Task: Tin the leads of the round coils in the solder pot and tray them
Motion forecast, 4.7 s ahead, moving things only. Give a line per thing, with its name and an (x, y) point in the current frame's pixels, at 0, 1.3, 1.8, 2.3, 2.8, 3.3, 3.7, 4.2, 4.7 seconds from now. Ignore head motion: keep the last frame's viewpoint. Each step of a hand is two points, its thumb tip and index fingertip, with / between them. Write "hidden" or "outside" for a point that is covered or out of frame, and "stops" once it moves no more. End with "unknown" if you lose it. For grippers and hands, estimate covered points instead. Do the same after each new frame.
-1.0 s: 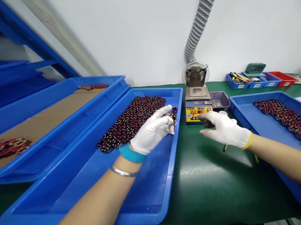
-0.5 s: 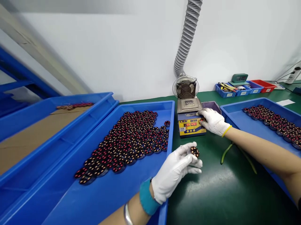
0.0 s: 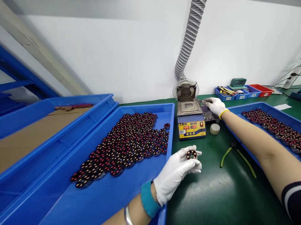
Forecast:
round black coil with red and copper windings: (191, 155) (196, 160) (196, 160) (196, 160) (197, 162) (206, 184) stops
small flat metal scraper: (203, 103) (194, 104) (193, 104) (195, 103) (204, 106) (197, 109) (195, 109) (194, 110) (196, 108)
left hand: (200, 161)/(196, 148) (205, 171)/(200, 152) (205, 171)/(201, 152) (205, 172)/(201, 152) (206, 174)/(202, 152) (212, 207)/(214, 177) stops
right hand: (204, 104)/(204, 102) (199, 105)/(198, 103) (200, 105)/(198, 103) (200, 106)/(198, 103) (205, 107)/(205, 106) (201, 110)/(200, 111) (195, 111)/(198, 113) (193, 112)/(196, 114) (197, 111)/(197, 111)

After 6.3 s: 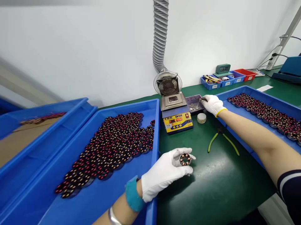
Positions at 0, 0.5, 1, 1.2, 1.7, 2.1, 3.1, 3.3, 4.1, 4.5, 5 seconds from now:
round black coil with red and copper windings: (185, 160) (180, 155) (172, 144) (177, 148) (178, 146) (174, 142) (169, 136) (175, 139) (179, 141) (181, 133) (179, 135)
left hand: (193, 172)/(191, 152) (191, 163)/(187, 148) (183, 147)/(177, 135) (186, 150)/(179, 137) (186, 150)/(181, 143) (180, 146)/(176, 140) (177, 141)/(172, 136) (180, 142)/(175, 138) (180, 150)/(182, 154) (188, 154)/(180, 143) (190, 155)/(186, 151)
right hand: (201, 101)/(200, 100) (190, 108)/(186, 104) (183, 127)/(180, 123) (178, 148)/(171, 136) (183, 146)/(174, 130) (178, 148)/(172, 134) (183, 132)/(185, 133) (180, 139)/(175, 131) (182, 143)/(179, 137) (180, 132)/(183, 132) (178, 135)/(181, 137)

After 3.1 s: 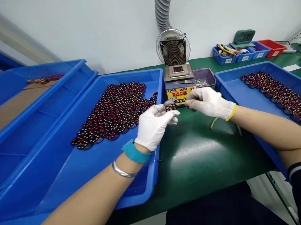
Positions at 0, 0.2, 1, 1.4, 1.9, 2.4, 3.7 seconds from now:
round black coil with red and copper windings: (170, 107) (177, 110) (181, 113) (183, 105) (181, 107) (179, 108) (180, 62)
left hand: (179, 112)/(173, 107) (182, 114)/(177, 110) (181, 122)/(182, 126) (189, 126)/(181, 116) (191, 127)/(187, 124) (172, 112)/(173, 120) (194, 136)/(193, 138)
right hand: (186, 104)/(188, 107) (182, 111)/(177, 103) (184, 116)/(181, 110) (183, 104)/(186, 106) (181, 107)/(183, 110) (182, 110)/(181, 107) (178, 63)/(182, 59)

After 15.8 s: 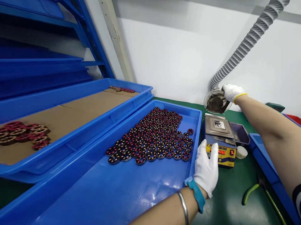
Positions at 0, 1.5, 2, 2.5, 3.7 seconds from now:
fume extractor fan with grey hose: (217, 103) (217, 106) (222, 108) stops
round black coil with red and copper windings: (186, 156) (186, 156) (185, 155) (185, 155) (184, 169)
right hand: (226, 94)/(224, 90) (227, 101)/(226, 97) (240, 207)/(229, 194) (237, 188)/(240, 184) (239, 195)/(237, 185)

